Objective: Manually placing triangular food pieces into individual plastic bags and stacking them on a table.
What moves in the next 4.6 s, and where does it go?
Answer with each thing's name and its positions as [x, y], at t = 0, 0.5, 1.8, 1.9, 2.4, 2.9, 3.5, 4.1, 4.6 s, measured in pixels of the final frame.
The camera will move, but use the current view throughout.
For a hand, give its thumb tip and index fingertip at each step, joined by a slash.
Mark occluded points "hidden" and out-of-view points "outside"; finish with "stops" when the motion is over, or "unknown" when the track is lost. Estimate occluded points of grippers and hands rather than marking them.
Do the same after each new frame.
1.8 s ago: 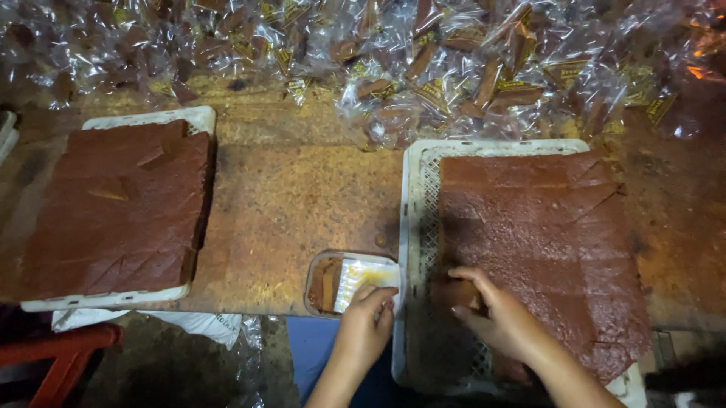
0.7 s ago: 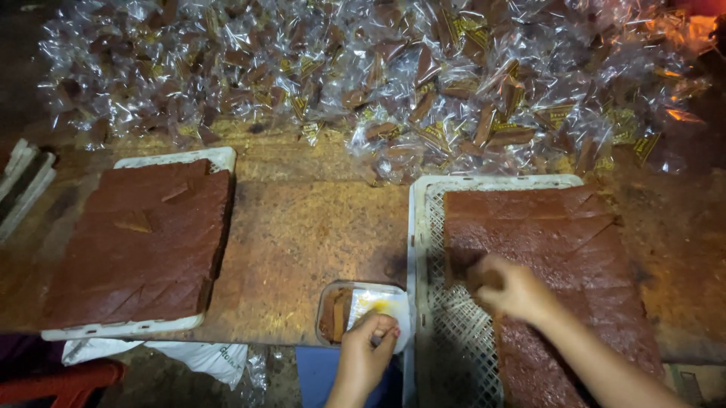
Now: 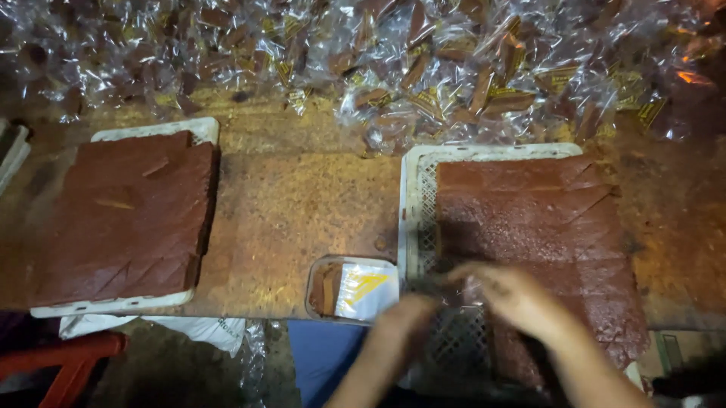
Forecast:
brown triangular food piece: [458, 240] [458, 240] [449, 238] [463, 241] [424, 289] hidden hidden hidden hidden
brown triangular food piece: hidden hidden hidden hidden hidden [445, 286] [421, 286] hidden hidden
brown triangular food piece: hidden hidden hidden hidden [456, 210] [456, 210] [456, 210] [456, 210] [457, 251]
clear plastic bag with yellow print: hidden hidden [370, 284] [368, 282] [411, 284] hidden hidden hidden hidden
clear plastic bag with yellow print: hidden hidden hidden hidden [357, 290] [367, 284] [396, 283] hidden hidden
clear plastic bag with yellow print: hidden hidden hidden hidden hidden hidden [355, 290] [365, 288] [369, 284]
left hand: [432, 322]/[442, 306] [385, 309]/[389, 307] [390, 306]/[396, 301] [385, 301]/[398, 294] [403, 299]/[409, 259] [382, 312]/[393, 298] [395, 298]/[405, 261] [387, 312]/[392, 317] [385, 298]/[384, 288]
right hand: [472, 282]/[452, 280] [470, 284]/[466, 258] [456, 254]/[440, 230] [472, 239]/[470, 225] [445, 300]/[427, 287] [503, 220]/[512, 180] [440, 307]/[426, 291] [450, 216]/[431, 205] [478, 271]/[474, 255]

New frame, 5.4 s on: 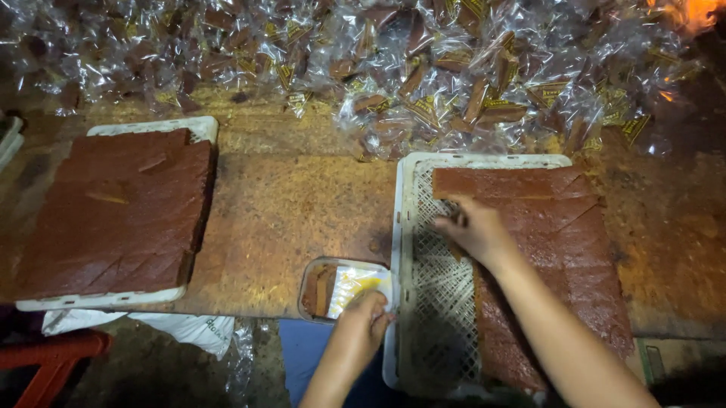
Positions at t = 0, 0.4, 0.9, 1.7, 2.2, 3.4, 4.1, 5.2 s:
brown triangular food piece: [457, 232] [444, 277] [449, 276] [403, 294] [433, 282] hidden hidden hidden
brown triangular food piece: hidden [446, 184] [446, 184] [446, 184] [446, 184] [431, 279] hidden hidden
brown triangular food piece: hidden hidden hidden hidden hidden hidden [398, 277] [383, 297]
clear plastic bag with yellow print: [361, 289] [360, 289] [361, 291] [378, 285] [430, 287] hidden hidden hidden
clear plastic bag with yellow print: hidden hidden hidden hidden [352, 289] [434, 287] hidden hidden
clear plastic bag with yellow print: hidden hidden hidden hidden hidden [357, 293] [356, 287] [373, 283]
left hand: [390, 316]/[384, 309] [368, 308]/[385, 294] [383, 304]/[389, 298] [374, 294]/[386, 272] [407, 302]/[407, 299] [431, 334]/[453, 311] [383, 299]/[394, 278] [364, 305]/[381, 271]
right hand: [435, 225]/[438, 198] [455, 287]/[450, 266] [455, 286]/[450, 265] [429, 319]/[425, 312] [450, 276]/[427, 261] [455, 284]/[444, 268] [409, 281]/[415, 282] [414, 317]/[399, 308]

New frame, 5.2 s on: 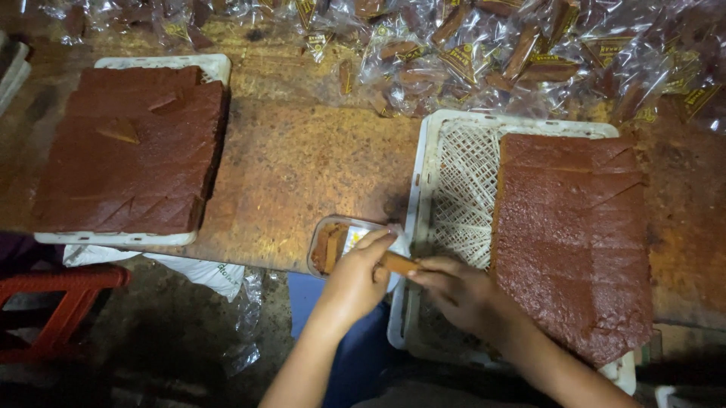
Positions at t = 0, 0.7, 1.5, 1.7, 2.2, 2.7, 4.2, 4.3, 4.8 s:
brown triangular food piece: [398, 263] [405, 264] [370, 253] [382, 266] [413, 302] [478, 274] hidden hidden hidden
brown triangular food piece: hidden hidden hidden hidden hidden [513, 345] [502, 337] [504, 339] [504, 309]
clear plastic bag with yellow print: [388, 247] [384, 253] [351, 236] [345, 246] hidden hidden hidden hidden hidden
left hand: [376, 269]/[397, 235] [372, 250]/[388, 216] [332, 238]/[335, 233] [319, 240]/[303, 237] [380, 260]/[385, 259] [405, 280]/[432, 242] [404, 275]/[395, 259] [391, 271]/[394, 275] [390, 273]/[387, 277]
right hand: [428, 286]/[414, 276] [424, 274]/[422, 261] [378, 253]/[372, 245] [359, 267]/[365, 266] [418, 318]/[388, 259] [484, 296]/[490, 257] [528, 350]/[482, 327] [543, 352]/[489, 333] [506, 305]/[508, 296]

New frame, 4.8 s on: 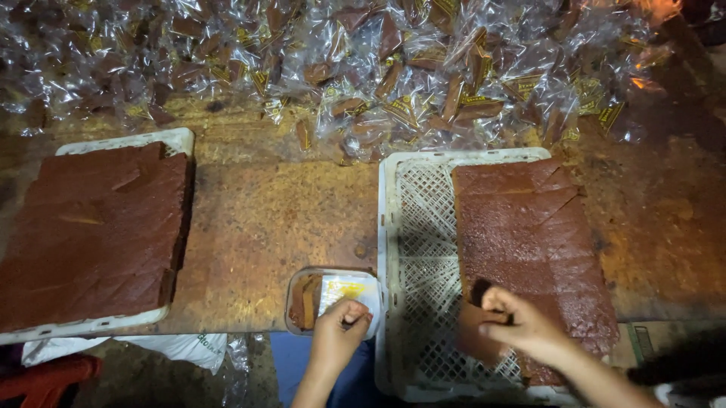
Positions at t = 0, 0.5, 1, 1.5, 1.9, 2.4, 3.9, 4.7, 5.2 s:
brown triangular food piece: [481, 334] [410, 316] hidden hidden hidden hidden hidden hidden hidden
brown triangular food piece: hidden hidden [443, 334] [428, 299] [432, 307] hidden hidden hidden hidden
clear plastic bag with yellow print: [348, 296] [384, 296] hidden hidden hidden hidden hidden hidden hidden
clear plastic bag with yellow print: hidden [341, 300] [348, 295] [356, 294] [427, 309] hidden hidden hidden hidden
clear plastic bag with yellow print: hidden hidden hidden hidden hidden hidden [349, 296] [413, 298] hidden
left hand: [368, 316]/[365, 321] [391, 322]/[400, 285] [374, 316]/[367, 323] [374, 322]/[387, 292] [407, 328]/[419, 319] [370, 323]/[369, 327] [372, 314]/[360, 324] [426, 358]/[440, 332] [372, 313]/[375, 314]
right hand: [484, 330]/[483, 320] [432, 329]/[401, 310] [453, 314]/[431, 279] [437, 317]/[432, 296] [452, 314]/[425, 294] [496, 340]/[479, 324] [438, 327]/[423, 298] [442, 310]/[426, 290] [504, 297]/[473, 282]

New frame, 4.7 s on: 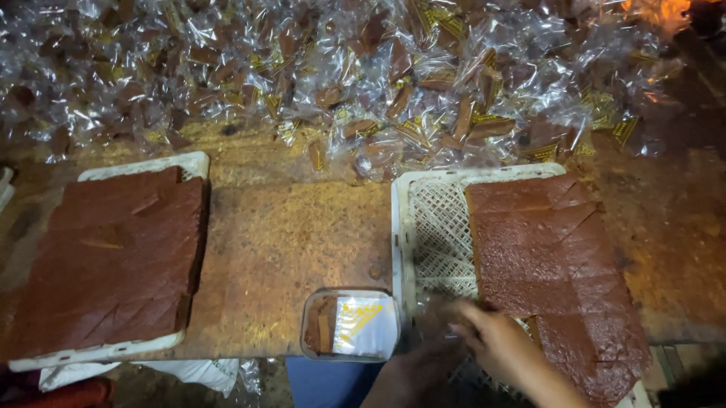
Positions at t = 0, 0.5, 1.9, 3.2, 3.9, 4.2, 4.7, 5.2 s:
brown triangular food piece: [497, 296] [494, 304] [417, 313] hidden hidden hidden hidden hidden
brown triangular food piece: hidden hidden [492, 264] [492, 264] [485, 261] [477, 278] [427, 323] hidden
clear plastic bag with yellow print: [364, 324] [369, 317] [413, 314] hidden hidden hidden hidden hidden
clear plastic bag with yellow print: hidden hidden [362, 323] [427, 319] hidden hidden hidden hidden
clear plastic bag with yellow print: hidden hidden hidden [361, 324] [365, 319] [365, 315] [404, 319] hidden
left hand: [449, 386]/[463, 358] [391, 337]/[394, 338] [432, 332]/[441, 315] [451, 371]/[462, 349] [386, 345]/[390, 342] [387, 336]/[386, 334] [408, 331]/[418, 298] [393, 340]/[390, 337]
right hand: [463, 333]/[445, 313] [526, 320]/[494, 303] [440, 314]/[432, 320] [466, 328]/[433, 299] [499, 281]/[475, 266] [497, 278]/[489, 260] [434, 344]/[414, 324] [462, 324]/[436, 280]

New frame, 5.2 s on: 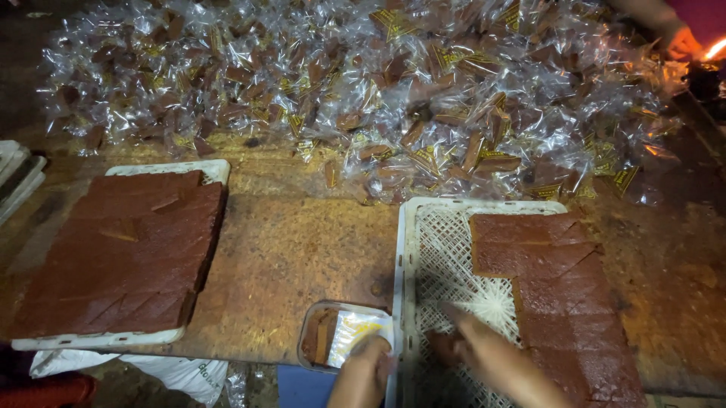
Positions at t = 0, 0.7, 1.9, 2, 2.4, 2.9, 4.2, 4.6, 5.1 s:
brown triangular food piece: [444, 346] [410, 344] [410, 327] [408, 327] hidden hidden hidden hidden hidden
brown triangular food piece: [491, 260] [491, 260] [491, 260] [491, 260] [486, 263] [471, 290] hidden hidden hidden
brown triangular food piece: hidden hidden hidden hidden hidden hidden [461, 349] [424, 348] hidden
clear plastic bag with yellow print: [361, 335] [395, 335] [406, 325] [408, 324] hidden hidden hidden hidden hidden
clear plastic bag with yellow print: hidden hidden hidden hidden hidden hidden [363, 330] [414, 341] hidden
left hand: [389, 358]/[387, 355] [388, 351]/[401, 315] [419, 370]/[429, 348] [432, 383]/[439, 368] [392, 350]/[384, 358] [370, 344]/[375, 330] [384, 343]/[379, 356] [406, 359]/[419, 322] [393, 356]/[387, 357]
right hand: [459, 347]/[437, 301] [424, 361]/[397, 340] [414, 346]/[425, 332] [433, 327]/[418, 309] [496, 281]/[466, 263] [494, 287]/[485, 272] [459, 372]/[441, 325] [444, 375]/[414, 349] [516, 267]/[480, 242]

